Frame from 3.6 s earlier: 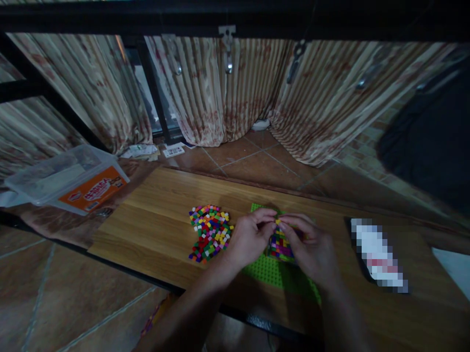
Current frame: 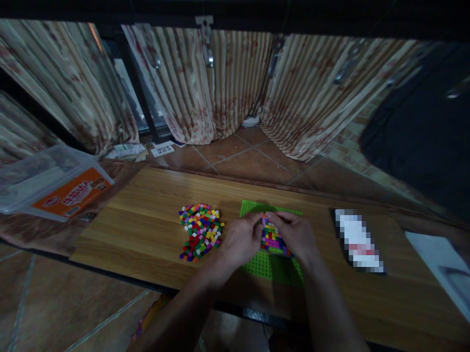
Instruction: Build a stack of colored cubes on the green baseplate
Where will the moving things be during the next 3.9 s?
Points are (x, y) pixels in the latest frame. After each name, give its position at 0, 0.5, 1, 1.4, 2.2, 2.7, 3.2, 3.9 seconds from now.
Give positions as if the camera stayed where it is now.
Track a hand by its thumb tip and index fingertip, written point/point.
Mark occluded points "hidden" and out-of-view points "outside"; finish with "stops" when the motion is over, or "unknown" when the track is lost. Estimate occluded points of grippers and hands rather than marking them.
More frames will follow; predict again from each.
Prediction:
yellow cube: hidden hidden hidden (222, 224) (251, 216) (258, 221) stops
left hand: (261, 226)/(269, 217) (261, 227)/(269, 217) (224, 217)/(234, 213) (218, 226)/(225, 227) (253, 221)/(256, 215) (260, 224)/(261, 214) stops
right hand: (268, 214)/(266, 219) (267, 213)/(265, 219) (273, 211)/(269, 225) (273, 211)/(270, 223) (274, 216)/(268, 213) (261, 223)/(252, 219) stops

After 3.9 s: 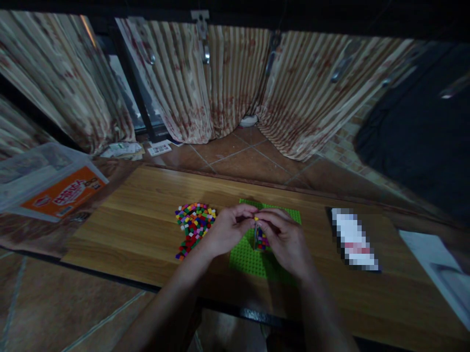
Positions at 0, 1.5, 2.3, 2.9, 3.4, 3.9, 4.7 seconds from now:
yellow cube: (256, 219) (278, 218) (278, 219) hidden hidden hidden hidden
left hand: (258, 223)/(261, 215) (258, 229)/(265, 217) (258, 229)/(264, 216) (254, 225)/(259, 214) (221, 196)/(224, 190) (213, 192)/(216, 187) (209, 193)/(213, 188)
right hand: (259, 222)/(252, 220) (280, 219)/(277, 217) (279, 220)/(275, 217) (275, 214)/(272, 217) (283, 212)/(279, 213) (220, 246)/(214, 244) (220, 229)/(216, 226)

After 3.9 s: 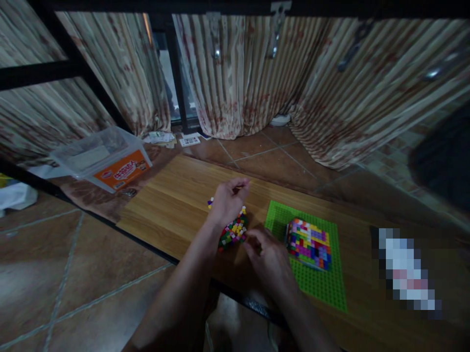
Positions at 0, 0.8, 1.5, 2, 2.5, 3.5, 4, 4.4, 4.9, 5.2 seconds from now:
green cube: hidden (245, 220) (268, 216) (292, 214) (304, 215) (318, 224) hidden hidden hidden hidden
left hand: (250, 187)/(252, 183) (245, 187)/(249, 183) (268, 215)/(273, 213) (292, 218)/(300, 214) (299, 219)/(303, 215) (293, 219)/(299, 221) (293, 219)/(298, 220) (294, 220)/(300, 220) (295, 218)/(301, 215) (301, 218)/(305, 215)
right hand: (249, 241)/(243, 237) (248, 225)/(245, 220) (266, 218)/(263, 217) (296, 219)/(291, 214) (316, 220)/(308, 215) (327, 227)/(316, 224) (325, 227)/(315, 225) (323, 227)/(314, 226) (325, 228)/(320, 220) (327, 227)/(321, 222)

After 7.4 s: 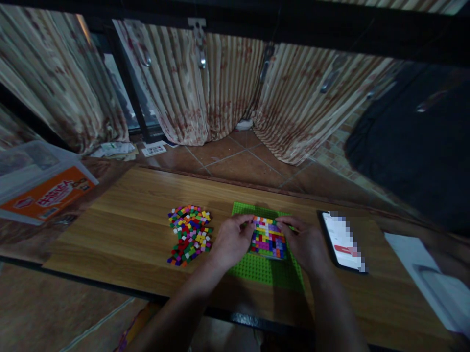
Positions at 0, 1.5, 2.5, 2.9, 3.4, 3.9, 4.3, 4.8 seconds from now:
magenta cube: hidden hidden hidden hidden hidden (208, 246) (224, 231) (250, 227)
left hand: (255, 225)/(258, 219) (254, 228)/(259, 219) (254, 228)/(259, 220) (243, 220)/(246, 209) (207, 196)/(208, 189) (212, 199)/(215, 193) (230, 208)/(233, 209) (250, 225)/(248, 227)
right hand: (280, 223)/(275, 222) (273, 217)/(270, 222) (265, 215)/(264, 221) (279, 214)/(276, 214) (215, 251)/(209, 252) (208, 251)/(207, 249) (219, 235)/(220, 232) (243, 227)/(245, 228)

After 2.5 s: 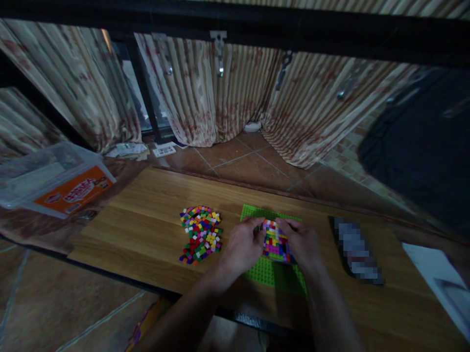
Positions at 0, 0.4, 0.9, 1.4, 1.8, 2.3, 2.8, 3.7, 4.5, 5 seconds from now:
magenta cube: hidden hidden hidden (217, 246) (235, 232) (260, 229) (274, 223) (295, 226) (289, 224) (289, 225)
left hand: (264, 231)/(268, 223) (253, 222)/(256, 212) (218, 197)/(219, 191) (223, 201)/(225, 195) (241, 210)/(243, 211) (261, 227)/(259, 230) (260, 221)/(259, 220) (255, 223)/(257, 221) (253, 225)/(257, 223) (256, 228)/(262, 225)
right hand: (275, 218)/(273, 225) (290, 218)/(286, 218) (224, 251)/(219, 252) (217, 251)/(216, 249) (230, 236)/(231, 233) (254, 229)/(255, 230) (278, 226)/(270, 219) (296, 225)/(291, 225) (291, 226)/(286, 224) (290, 227)/(286, 224)

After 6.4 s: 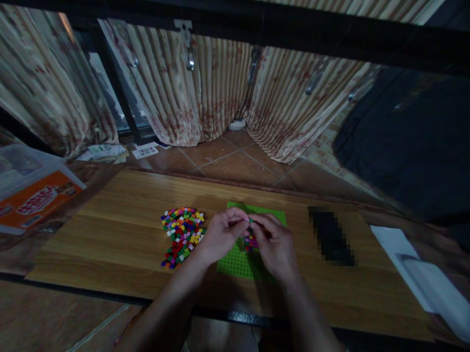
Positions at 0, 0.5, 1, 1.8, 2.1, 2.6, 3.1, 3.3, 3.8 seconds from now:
green cube: (250, 222) hidden hidden (280, 217) (276, 218) (274, 220) hidden hidden hidden
left hand: (254, 224)/(250, 223) (251, 222)/(251, 223) (245, 217)/(244, 217) (244, 219)/(244, 218) stops
right hand: (253, 224)/(245, 219) (255, 222)/(247, 218) (290, 215)/(286, 210) (280, 220)/(280, 219) (277, 222)/(275, 221) (276, 222)/(273, 221) (275, 222)/(272, 221) (275, 222)/(272, 221) (275, 218)/(271, 220)

